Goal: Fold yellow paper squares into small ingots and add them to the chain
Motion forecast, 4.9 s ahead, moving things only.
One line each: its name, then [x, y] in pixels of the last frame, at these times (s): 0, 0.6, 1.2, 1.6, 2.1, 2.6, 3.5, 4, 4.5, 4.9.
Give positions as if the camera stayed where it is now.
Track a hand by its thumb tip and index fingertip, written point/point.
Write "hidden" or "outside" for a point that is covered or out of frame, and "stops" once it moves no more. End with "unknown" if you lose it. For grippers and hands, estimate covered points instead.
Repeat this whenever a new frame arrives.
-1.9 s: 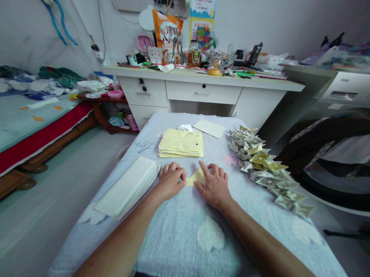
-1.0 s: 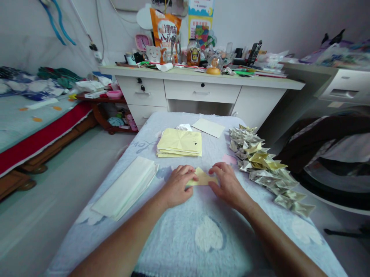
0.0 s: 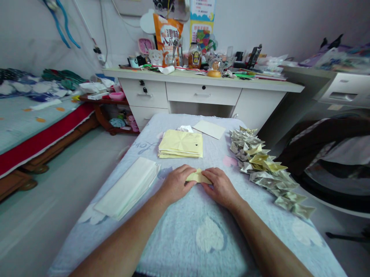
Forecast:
folded yellow paper: [198, 177] [199, 172] [200, 178] [199, 178] [204, 178] [201, 181] [199, 184] [198, 189] [196, 191] [203, 182]
left hand: [194, 182]/[198, 173] [197, 181]/[198, 176] [206, 191]/[199, 183] [203, 188]/[198, 182] [206, 195]/[203, 181] [195, 189]/[198, 166] [200, 180]/[202, 173] [197, 173]/[195, 169] [197, 174]/[195, 170] [202, 179]/[199, 167]
right hand: [203, 184]/[200, 175] [208, 177]/[206, 178] [202, 180]/[202, 184] [202, 181]/[203, 182] [203, 181]/[202, 178] [207, 181]/[207, 179] [209, 183]/[200, 176] [204, 186]/[196, 181] [204, 181]/[203, 186] [206, 176]/[208, 176]

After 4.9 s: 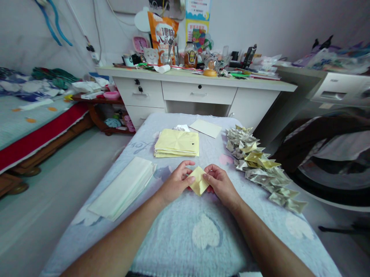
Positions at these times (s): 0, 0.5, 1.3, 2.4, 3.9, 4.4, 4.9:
left hand: [198, 177]/[195, 165] [197, 185]/[198, 180] [195, 188]/[195, 184] [193, 182]/[202, 180] [196, 180]/[196, 183] [198, 180]/[198, 182] [197, 176]/[197, 180]
right hand: [202, 174]/[204, 175] [201, 180]/[201, 167] [197, 186]/[201, 163] [204, 175]/[200, 167] [199, 179]/[201, 181] [199, 182]/[201, 183] [200, 178]/[201, 184]

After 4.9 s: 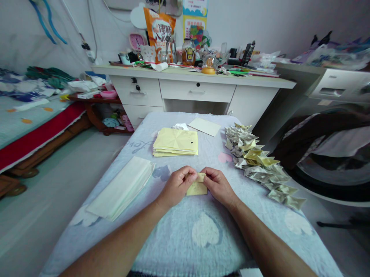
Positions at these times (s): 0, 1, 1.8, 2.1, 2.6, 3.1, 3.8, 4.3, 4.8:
left hand: [196, 175]/[196, 179] [196, 177]/[196, 181] [184, 185]/[193, 185] [192, 184]/[197, 179] [192, 185]/[199, 174] [189, 186]/[195, 171] [188, 185]/[191, 182] [191, 185]/[193, 182] [191, 182]/[191, 181]
right hand: [199, 177]/[201, 182] [197, 180]/[200, 183] [210, 188]/[201, 186] [206, 184]/[196, 179] [207, 183]/[195, 170] [209, 181]/[200, 172] [210, 180]/[202, 179] [209, 181]/[204, 178] [198, 181]/[196, 182]

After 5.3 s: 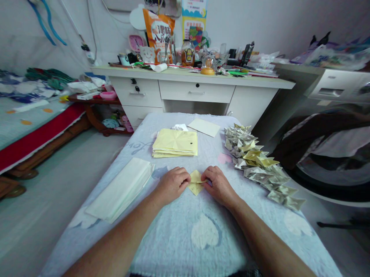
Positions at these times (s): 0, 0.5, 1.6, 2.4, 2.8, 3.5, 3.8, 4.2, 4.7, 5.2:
left hand: [188, 182]/[190, 184] [188, 181]/[188, 181] [189, 181]/[189, 182] [189, 179]/[187, 181] [189, 178]/[185, 181] [190, 180]/[199, 176] [192, 180]/[199, 177] [193, 180]/[198, 179] [184, 179]/[183, 176] [190, 181]/[187, 177]
right hand: [204, 183]/[202, 182] [202, 180]/[202, 182] [197, 182]/[198, 182] [201, 177]/[204, 181] [202, 177]/[206, 182] [203, 177]/[206, 180] [208, 178]/[209, 179] [200, 178]/[197, 179] [195, 179]/[196, 180] [195, 179]/[198, 176]

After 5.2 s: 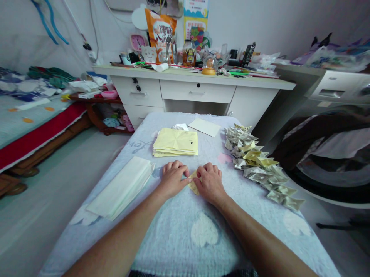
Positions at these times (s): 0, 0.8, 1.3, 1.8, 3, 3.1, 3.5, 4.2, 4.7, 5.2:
folded yellow paper: [195, 183] [198, 183] [196, 183] [198, 172] [195, 177] stops
left hand: [190, 180]/[188, 176] [189, 180]/[189, 176] [194, 179]/[197, 175] [196, 176]/[194, 173] [190, 183]/[189, 185] [189, 180]/[188, 183] [187, 178]/[185, 181] [186, 177]/[184, 180] [188, 179]/[198, 177] [192, 179]/[198, 176]
right hand: [195, 178]/[198, 176] [209, 178]/[206, 173] [200, 180]/[198, 180] [197, 179]/[200, 174] [202, 182]/[201, 183] [201, 180]/[202, 181] [202, 176]/[203, 180] [201, 177]/[204, 180] [202, 177]/[204, 180] [202, 176]/[202, 174]

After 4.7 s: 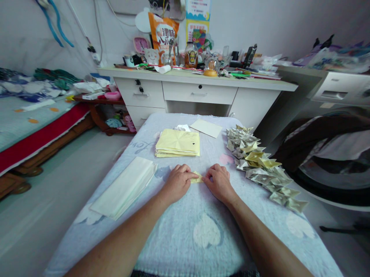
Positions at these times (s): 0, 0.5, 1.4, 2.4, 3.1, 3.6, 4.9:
left hand: [189, 179]/[200, 178] [194, 180]/[199, 177] [194, 181]/[198, 178] [194, 180]/[197, 173] [184, 181]/[188, 171] [179, 183]/[188, 174] [195, 176]/[189, 173]
right hand: [203, 178]/[206, 181] [204, 177]/[204, 175] [205, 179]/[207, 180] [196, 178]/[201, 170] [203, 178]/[202, 168] [210, 178]/[208, 168] [199, 179]/[201, 171]

